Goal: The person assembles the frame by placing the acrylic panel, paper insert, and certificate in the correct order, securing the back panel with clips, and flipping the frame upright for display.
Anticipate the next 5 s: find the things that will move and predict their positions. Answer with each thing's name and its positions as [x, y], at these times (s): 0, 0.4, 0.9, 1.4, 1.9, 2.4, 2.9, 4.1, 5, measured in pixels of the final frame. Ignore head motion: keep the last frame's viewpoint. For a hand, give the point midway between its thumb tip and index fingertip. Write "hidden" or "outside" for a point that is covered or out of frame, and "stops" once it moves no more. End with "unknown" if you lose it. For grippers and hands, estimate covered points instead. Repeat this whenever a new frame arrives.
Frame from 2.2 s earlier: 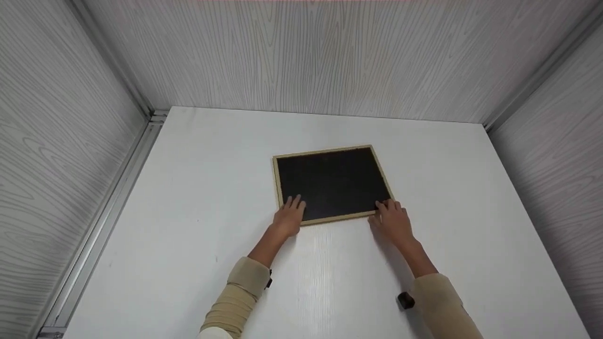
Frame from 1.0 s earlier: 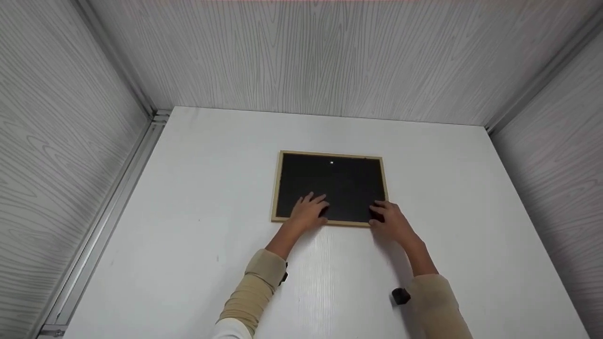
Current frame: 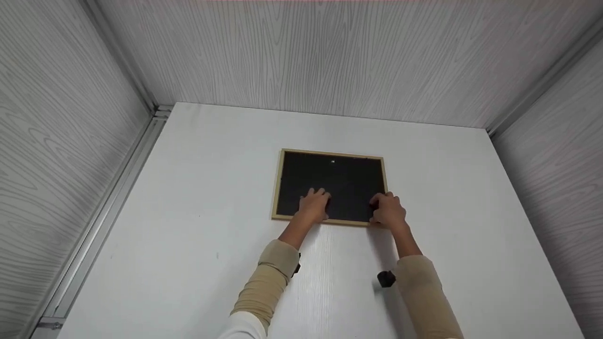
left hand: [325, 202] [325, 201] [324, 198] [323, 195] [328, 202] [321, 194] [315, 182] [319, 217] [319, 214]
right hand: [367, 205] [369, 206] [370, 207] [370, 207] [381, 187] [373, 198] [351, 224] [368, 214] [367, 209]

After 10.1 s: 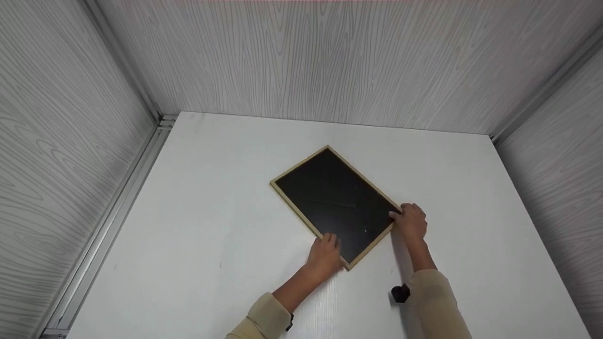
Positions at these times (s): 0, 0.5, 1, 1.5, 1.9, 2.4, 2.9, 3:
left hand: [338, 248] [327, 229] [327, 224] [313, 190] [311, 187] stops
right hand: [392, 205] [397, 210] [395, 209] [396, 207] [395, 206] [396, 193] stops

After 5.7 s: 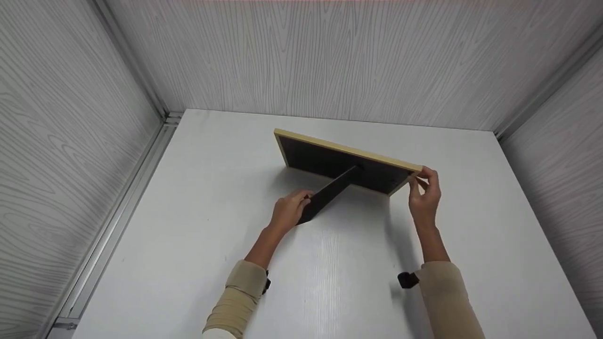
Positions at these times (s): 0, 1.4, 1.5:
left hand: [308, 193] [321, 159] [340, 156]

